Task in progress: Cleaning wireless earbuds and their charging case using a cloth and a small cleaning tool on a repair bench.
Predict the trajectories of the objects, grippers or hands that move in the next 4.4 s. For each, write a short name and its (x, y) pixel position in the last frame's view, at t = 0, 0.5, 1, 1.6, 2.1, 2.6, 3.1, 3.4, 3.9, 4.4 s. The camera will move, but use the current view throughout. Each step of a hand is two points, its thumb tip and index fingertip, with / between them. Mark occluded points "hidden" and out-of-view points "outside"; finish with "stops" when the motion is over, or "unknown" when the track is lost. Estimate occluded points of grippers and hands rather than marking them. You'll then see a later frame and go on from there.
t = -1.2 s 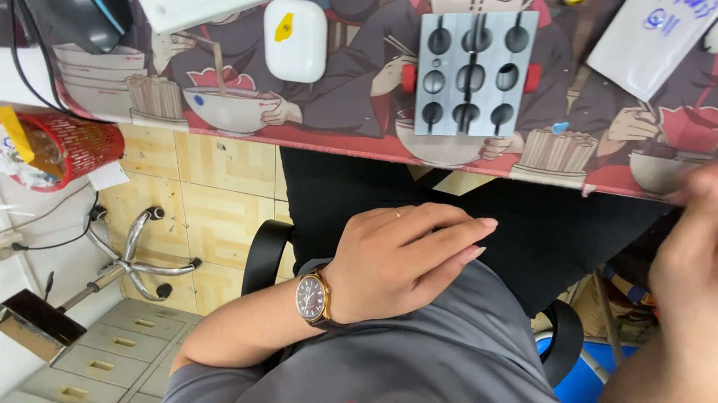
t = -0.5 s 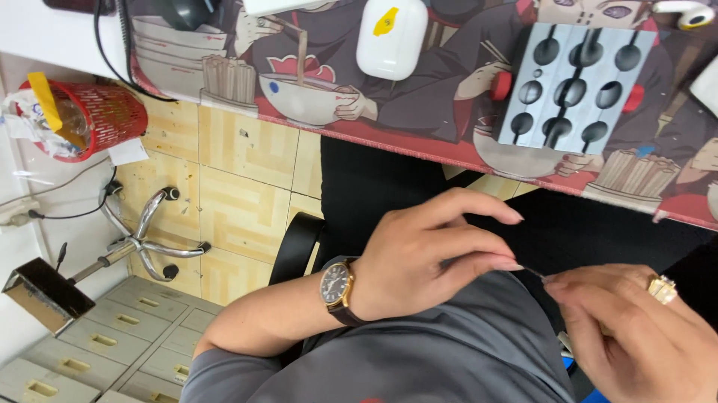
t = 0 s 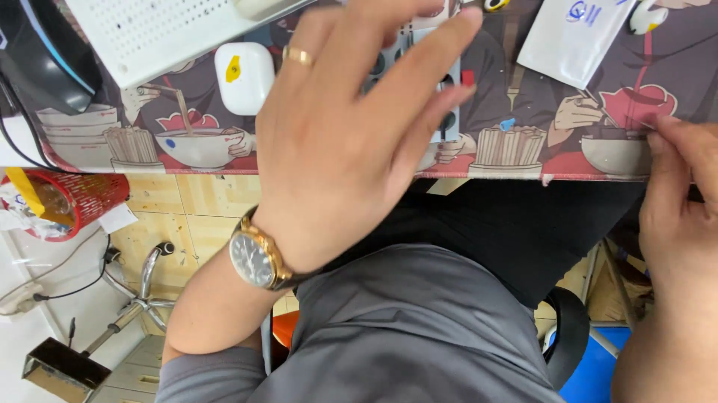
white earbud with yellow sticker: (495, 4) (495, 4) outside (535, 30) (639, 274) (635, 310) (619, 335) (610, 339) (499, 228) (412, 232)
thin metal blade tool: (647, 125) (635, 124) (631, 130) (636, 179) (712, 299) outside (709, 310) (714, 375) (628, 164) (576, 35)
right hand: (662, 134)/(654, 123) (655, 129)/(651, 120) (657, 140)/(649, 128) (653, 198)/(657, 188) (662, 265)/(690, 258) (650, 284)/(701, 277) (630, 277)/(675, 288) (637, 334)/(708, 341) outside/(713, 104) (594, 42)/(593, 32)

